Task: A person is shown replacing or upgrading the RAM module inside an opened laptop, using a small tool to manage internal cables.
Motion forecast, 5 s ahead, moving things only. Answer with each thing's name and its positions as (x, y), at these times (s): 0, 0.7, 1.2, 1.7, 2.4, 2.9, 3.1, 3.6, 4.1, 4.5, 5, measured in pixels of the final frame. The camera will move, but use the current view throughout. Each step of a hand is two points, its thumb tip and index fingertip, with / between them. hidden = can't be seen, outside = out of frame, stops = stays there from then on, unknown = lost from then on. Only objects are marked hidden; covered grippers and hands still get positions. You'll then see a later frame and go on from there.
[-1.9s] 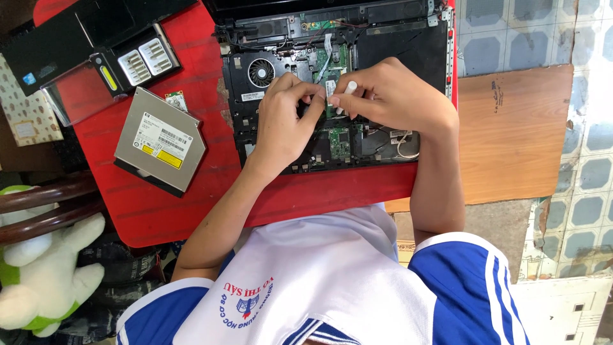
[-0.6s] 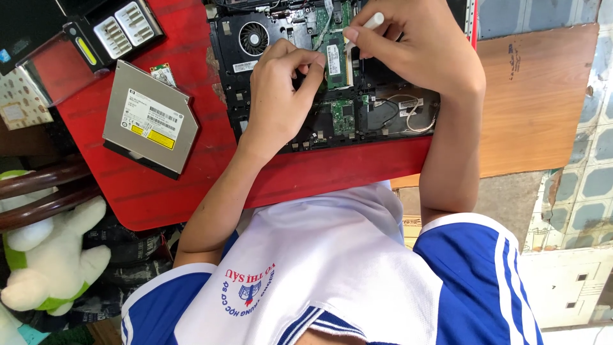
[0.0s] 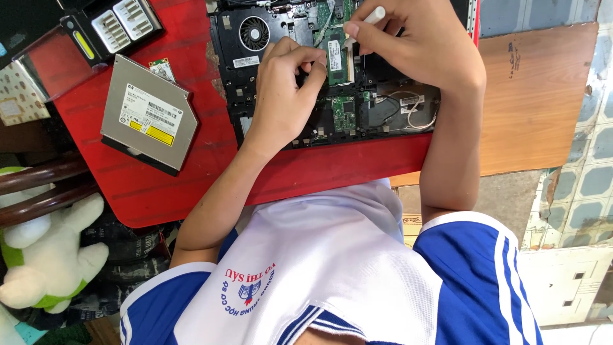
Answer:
small white screwdriver: (365, 26) (353, 58) (355, 63) (360, 59) (368, 32) (386, 16) (384, 12) (347, 2) (343, 10) (339, 16) (341, 9)
right hand: (350, 23)/(351, 33) (333, 63)/(348, 75) (338, 67)/(347, 73) (344, 66)/(348, 70) (377, 8)/(368, 28) (372, 7)/(374, 25) (367, 5)/(367, 20) (335, 72)/(334, 34) (325, 84)/(328, 35) (328, 87)/(332, 39) (334, 80)/(335, 40)

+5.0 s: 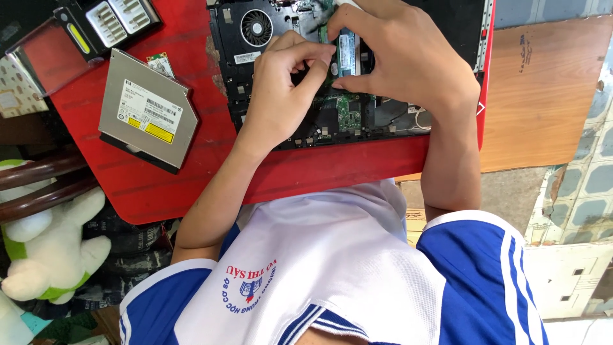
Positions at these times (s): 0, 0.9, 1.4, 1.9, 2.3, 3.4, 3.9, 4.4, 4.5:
small white screwdriver: (346, 4) hidden hidden hidden hidden hidden hidden (371, 58) (370, 58)
left hand: (328, 57)/(339, 52) (339, 57)/(335, 55) (336, 49)/(329, 63) (348, 41)/(340, 51) (353, 36)/(333, 45) (352, 38)/(337, 50) (337, 41)/(332, 59) (327, 48)/(330, 52) (323, 47)/(319, 58)

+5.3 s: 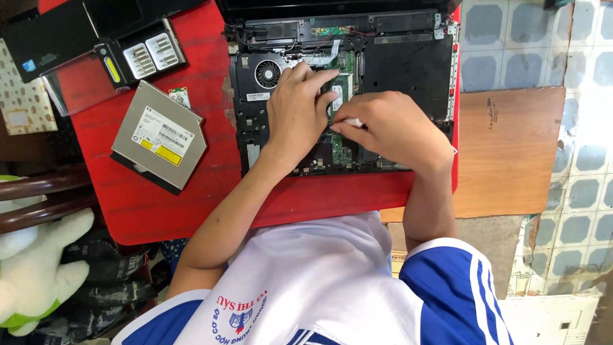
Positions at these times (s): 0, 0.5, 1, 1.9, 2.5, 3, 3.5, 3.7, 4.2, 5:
small white screwdriver: (351, 123) (349, 129) (354, 121) (354, 119) (349, 117) (347, 114) (347, 116) (348, 118) (344, 126) (352, 142)
left hand: (334, 91)/(335, 71) (334, 94)/(334, 79) (332, 94)/(335, 74) (330, 95)/(330, 77) (331, 93)/(332, 73) (322, 97)/(333, 74) (321, 96)/(333, 73) (329, 93)/(334, 73) (327, 93)/(333, 72) (333, 88)/(335, 70)
right hand: (335, 126)/(342, 126) (337, 130)/(336, 130) (335, 127)/(338, 126) (337, 124)/(341, 124) (341, 127)/(338, 122) (342, 127)/(333, 112) (345, 125)/(326, 116) (344, 128)/(330, 122) (342, 129)/(330, 132) (361, 141)/(339, 141)

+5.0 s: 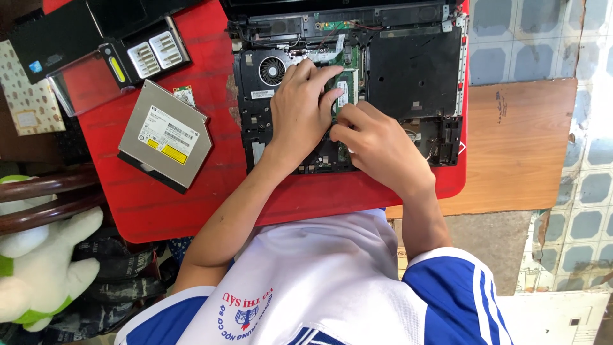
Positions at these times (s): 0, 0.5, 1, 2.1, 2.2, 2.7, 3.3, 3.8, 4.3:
small white screwdriver: (357, 141) (363, 151) (371, 129) (358, 148) (358, 148) (360, 146) (363, 149) stops
left hand: (338, 86)/(339, 67) (338, 89)/(339, 71) (333, 92)/(319, 96) (338, 87)/(326, 92) (338, 87)/(323, 92) (338, 89)/(319, 95) (344, 95)/(339, 70) (344, 114)/(343, 70) (344, 116)/(344, 71)
right hand: (366, 140)/(344, 140) (354, 134)/(346, 140) (347, 123)/(350, 129) (348, 130)/(347, 140) (348, 129)/(346, 139) (346, 128)/(346, 139) (352, 130)/(349, 140) stops

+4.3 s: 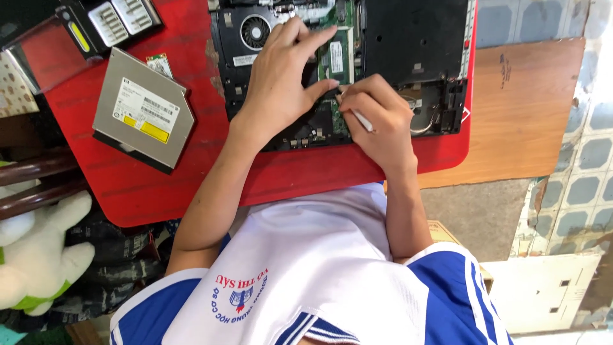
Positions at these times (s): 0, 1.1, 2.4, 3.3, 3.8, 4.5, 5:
small white screwdriver: (358, 115) (363, 111) (361, 118) (360, 116) (349, 131) (350, 111) (344, 130)

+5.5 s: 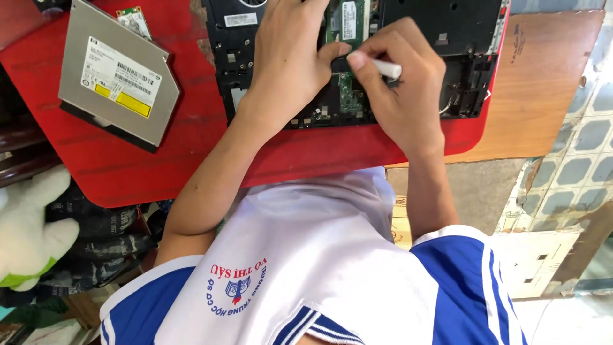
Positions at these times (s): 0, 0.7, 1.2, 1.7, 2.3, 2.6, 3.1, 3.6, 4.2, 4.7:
small white screwdriver: (380, 66) (382, 56) (368, 78) (366, 67) (366, 64) (369, 61) (370, 60) (375, 56) (379, 71) (363, 63)
left hand: (343, 46)/outside (347, 47)/outside (348, 49)/outside (347, 49)/outside (343, 53)/outside (340, 54)/outside (352, 48)/outside (345, 50)/outside (343, 53)/(345, 2) (341, 54)/(343, 2)
right hand: (351, 49)/(361, 59) (358, 37)/(375, 54) (349, 59)/(362, 75) (348, 53)/(365, 67) (349, 49)/(366, 64) (354, 47)/(360, 58) (352, 44)/(368, 58) (353, 40)/(367, 49) (352, 73)/(356, 64) (351, 57)/(365, 68)

